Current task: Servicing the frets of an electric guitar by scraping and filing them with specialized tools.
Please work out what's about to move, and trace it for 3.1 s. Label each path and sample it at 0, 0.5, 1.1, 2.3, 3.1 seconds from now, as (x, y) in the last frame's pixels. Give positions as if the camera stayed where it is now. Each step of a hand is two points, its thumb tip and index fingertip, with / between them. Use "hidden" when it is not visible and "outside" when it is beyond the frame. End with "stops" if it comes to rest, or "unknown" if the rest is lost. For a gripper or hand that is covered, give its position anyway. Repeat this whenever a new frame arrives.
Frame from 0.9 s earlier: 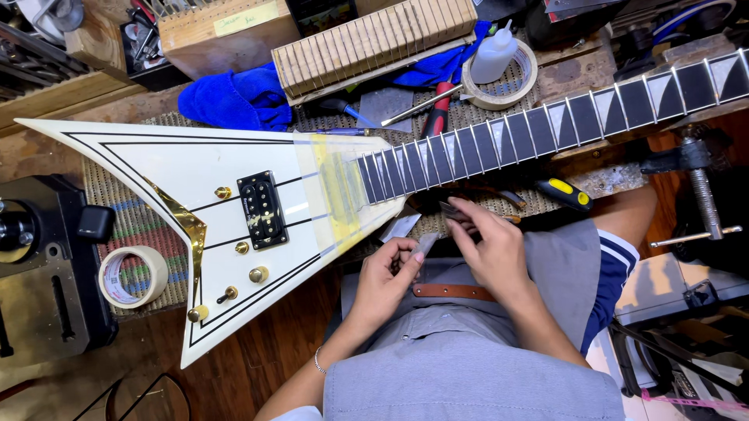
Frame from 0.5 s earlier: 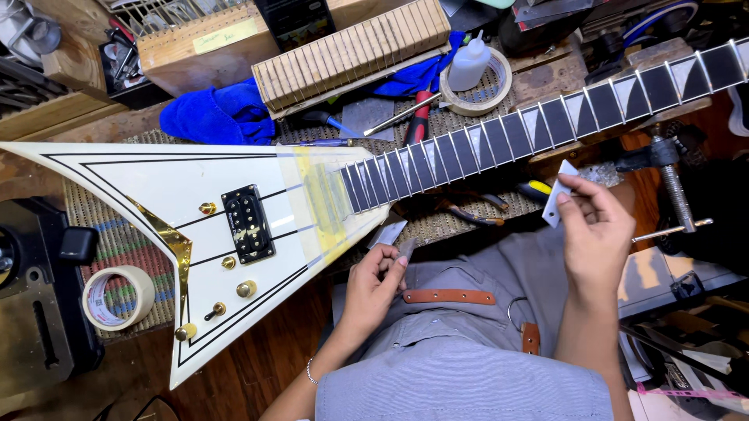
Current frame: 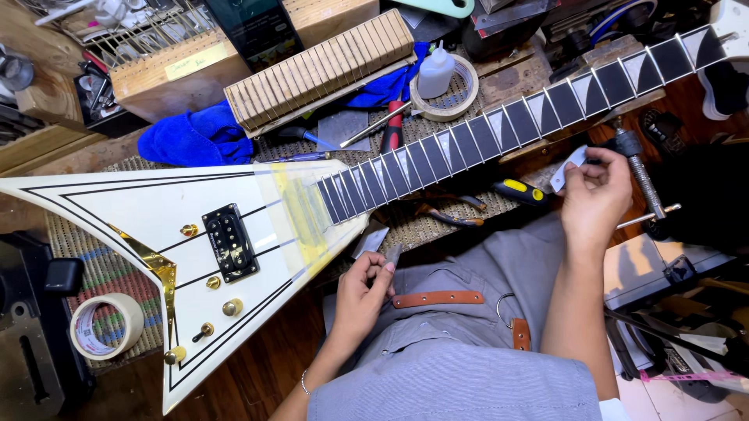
flat metal fret rocker plate: (569, 170) (536, 182) (532, 169) stops
small gray sandpaper piece: (392, 254) (394, 258) (417, 278) (419, 293) (441, 271)
left hand: (391, 266)/(388, 271) (394, 266)/(394, 272) (416, 285)/(409, 290) (409, 294)/(407, 296) (393, 279)/(391, 259)
right hand: (570, 165)/(583, 152) (550, 167)/(554, 157) (434, 273)/(425, 251) (429, 295)/(424, 291) (443, 272)/(444, 269)

